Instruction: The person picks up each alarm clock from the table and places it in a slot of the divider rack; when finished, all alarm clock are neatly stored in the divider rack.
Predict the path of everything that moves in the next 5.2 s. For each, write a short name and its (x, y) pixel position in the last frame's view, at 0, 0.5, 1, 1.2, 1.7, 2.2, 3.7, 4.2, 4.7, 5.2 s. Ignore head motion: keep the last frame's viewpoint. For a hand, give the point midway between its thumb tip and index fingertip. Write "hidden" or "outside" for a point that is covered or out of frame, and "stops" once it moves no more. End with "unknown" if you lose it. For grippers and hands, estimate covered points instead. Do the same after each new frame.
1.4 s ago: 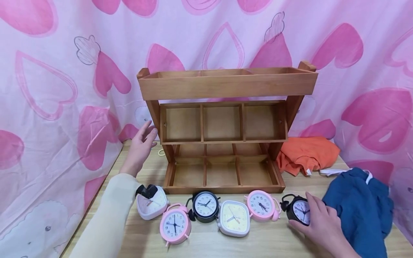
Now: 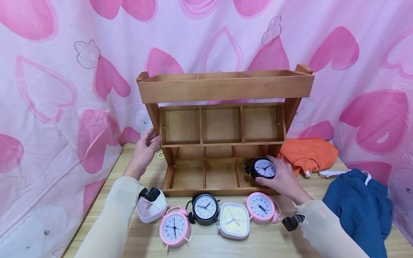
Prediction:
black twin-bell alarm clock: (263, 169) (255, 172) stops
pink twin-bell alarm clock: (261, 207) (261, 207) (261, 207) (261, 207) (261, 207) (261, 207) (230, 171) (216, 171) stops
right hand: (264, 168) (256, 172) (264, 172) (270, 174) (274, 200) (263, 209) (231, 174) (217, 173) (224, 169) (241, 203)

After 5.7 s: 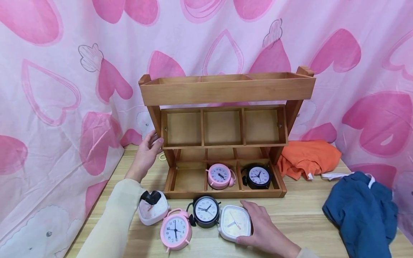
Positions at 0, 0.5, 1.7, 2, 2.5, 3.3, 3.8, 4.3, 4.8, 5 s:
white square alarm clock: (235, 222) (237, 220) (187, 175) (185, 177) (188, 179) stops
black twin-bell alarm clock: (206, 211) (206, 211) (206, 211) (206, 211) (206, 211) (206, 211) (206, 211) (206, 210) (223, 196) (240, 169)
right hand: (238, 222) (238, 222) (188, 175) (185, 178) (188, 176) (209, 190) (210, 211) (206, 212) (224, 197) (241, 171)

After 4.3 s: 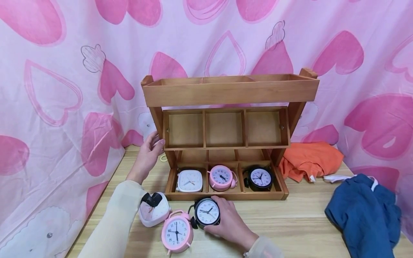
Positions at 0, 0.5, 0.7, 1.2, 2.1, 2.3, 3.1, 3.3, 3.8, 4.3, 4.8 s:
black twin-bell alarm clock: (208, 212) (225, 198) (242, 171) (273, 125) (268, 131) stops
pink twin-bell alarm clock: (177, 233) (177, 233) (177, 233) (177, 233) (177, 233) (177, 233) (177, 233) (178, 235) (176, 236) (199, 210) (229, 133)
right hand: (208, 214) (226, 199) (243, 172) (276, 125) (273, 132) (272, 135) (191, 221) (180, 235) (173, 238) (196, 212) (229, 137)

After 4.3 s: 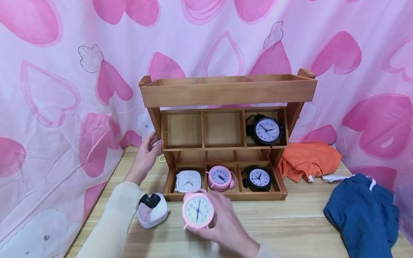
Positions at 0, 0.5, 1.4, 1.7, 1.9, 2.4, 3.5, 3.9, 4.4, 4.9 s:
pink twin-bell alarm clock: (197, 211) (228, 134) (223, 132) stops
white square alarm clock: (153, 211) (153, 211) (153, 211) (153, 211) (153, 211) (153, 211) (152, 211) (153, 222) (155, 227) (187, 188)
right hand: (194, 213) (227, 138) (225, 133) (225, 134) (226, 135) (211, 142) (157, 218) (162, 233) (157, 229) (187, 192)

